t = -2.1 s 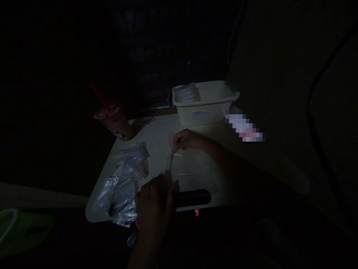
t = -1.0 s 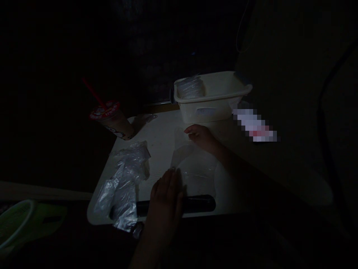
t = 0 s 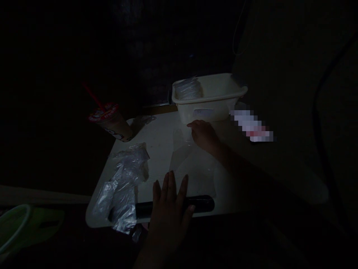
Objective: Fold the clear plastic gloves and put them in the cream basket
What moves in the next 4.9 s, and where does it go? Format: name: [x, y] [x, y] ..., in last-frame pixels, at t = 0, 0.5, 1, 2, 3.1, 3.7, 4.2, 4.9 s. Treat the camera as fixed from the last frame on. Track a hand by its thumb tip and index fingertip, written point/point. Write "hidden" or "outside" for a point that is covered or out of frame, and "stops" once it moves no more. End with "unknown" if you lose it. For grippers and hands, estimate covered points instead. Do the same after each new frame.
clear plastic glove: [192, 164] [193, 159] [198, 153] [200, 168] [199, 169] [197, 172] [197, 171] [200, 183]
left hand: [189, 203]/[187, 178] [223, 205]/[216, 181] [224, 185]/[223, 167] [198, 150]/[207, 138] [210, 169]/[206, 150] [210, 170]/[205, 149] [209, 170]/[205, 148] [166, 209]/[173, 184]
right hand: [193, 131]/[187, 127] [223, 140]/[226, 141] [213, 132]/[215, 135] [216, 151]/[209, 133] [215, 162]/[209, 150] [213, 162]/[205, 149] [212, 165]/[205, 149] [229, 214]/[224, 210]

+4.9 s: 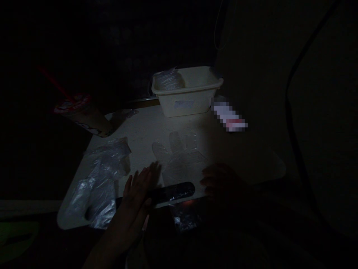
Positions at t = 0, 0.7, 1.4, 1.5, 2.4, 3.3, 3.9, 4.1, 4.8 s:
clear plastic glove: [180, 172] [179, 174] [181, 175] [181, 176] [178, 168] [179, 157] [180, 158] [179, 157] [175, 158]
left hand: [147, 200]/[152, 175] [161, 199]/[167, 180] [161, 185]/[169, 180] [161, 183]/[168, 179] [162, 176]/[168, 173] [162, 162]/[161, 162] [172, 166]/[171, 151] [176, 172]/[168, 154] [176, 173]/[164, 153]
right hand: [207, 197]/[203, 195] [207, 185]/[198, 180] [203, 173]/[199, 174] [204, 172]/[198, 173] [205, 166]/[197, 168] [198, 159]/[197, 163] [198, 159]/[193, 151] [198, 159]/[195, 150] [178, 172]/[177, 152]

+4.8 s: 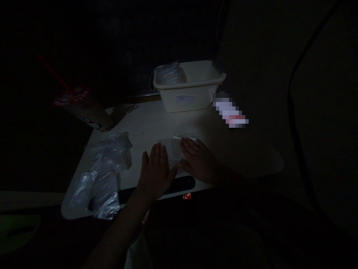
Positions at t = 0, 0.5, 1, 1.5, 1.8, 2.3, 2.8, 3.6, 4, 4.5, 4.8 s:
clear plastic glove: [176, 153] [178, 154] [175, 151] [176, 151] [176, 152] [176, 152] [176, 152] [175, 150] [175, 151] [176, 151] [189, 161]
left hand: [177, 167]/[166, 148] [173, 163]/[164, 147] [173, 158]/[167, 144] unknown
right hand: [179, 166]/[178, 147] [188, 154]/[188, 141] [176, 157]/[178, 139] [181, 156]/[185, 136] [182, 155]/[185, 136] [182, 155]/[185, 136] [182, 155]/[186, 136] [185, 147]/[185, 136] unknown

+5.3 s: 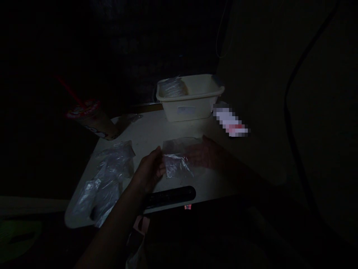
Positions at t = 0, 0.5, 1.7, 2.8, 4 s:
clear plastic glove: [181, 157] [179, 159] [176, 168] [183, 163] [175, 135]
left hand: [165, 151]/[168, 155] [167, 156]/[169, 154] [173, 172]/[173, 156] [174, 174]/[171, 157] [174, 134]/[175, 137]
right hand: [199, 137]/[187, 149] [192, 151]/[189, 152] [177, 164]/[172, 149] [195, 152]/[192, 144] unknown

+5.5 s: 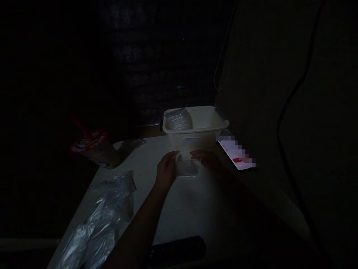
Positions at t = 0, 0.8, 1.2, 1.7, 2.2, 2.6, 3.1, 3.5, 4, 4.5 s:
left hand: [175, 159]/[177, 153] [182, 176]/[185, 163] [183, 175]/[183, 162] [184, 175]/[183, 162] [184, 175]/[182, 163] [184, 174]/[183, 161] [185, 175]/[184, 160] [183, 170]/[180, 157] [178, 165]/[177, 169] [168, 160]/[171, 158]
right hand: [197, 159]/[192, 160] [178, 179]/[179, 163] [179, 179]/[180, 163] [179, 179]/[182, 163] [179, 179]/[182, 164] [189, 163]/[189, 158] [191, 161]/[192, 161] [190, 161]/[191, 162] [188, 160]/[186, 154] [190, 163]/[188, 157]

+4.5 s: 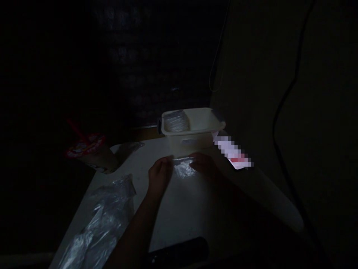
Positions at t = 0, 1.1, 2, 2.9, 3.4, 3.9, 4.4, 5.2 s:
clear plastic glove: [183, 166] [179, 118] hidden hidden hidden hidden hidden hidden
clear plastic glove: hidden hidden hidden hidden [138, 188] [180, 184] [190, 199] [186, 190]
left hand: [168, 162]/[170, 160] [166, 167]/[164, 158] [126, 191]/[131, 177] [111, 225]/[116, 212] [128, 204]/[139, 197] [165, 190]/[170, 190] [186, 201]/[190, 191] [168, 199]/[160, 176]
right hand: [190, 165]/[187, 159] [176, 106]/[179, 107] [187, 177]/[177, 174] [191, 181]/[182, 180] [182, 184]/[176, 180] [194, 174]/[195, 182] [197, 176]/[197, 178] [203, 167]/[197, 166]

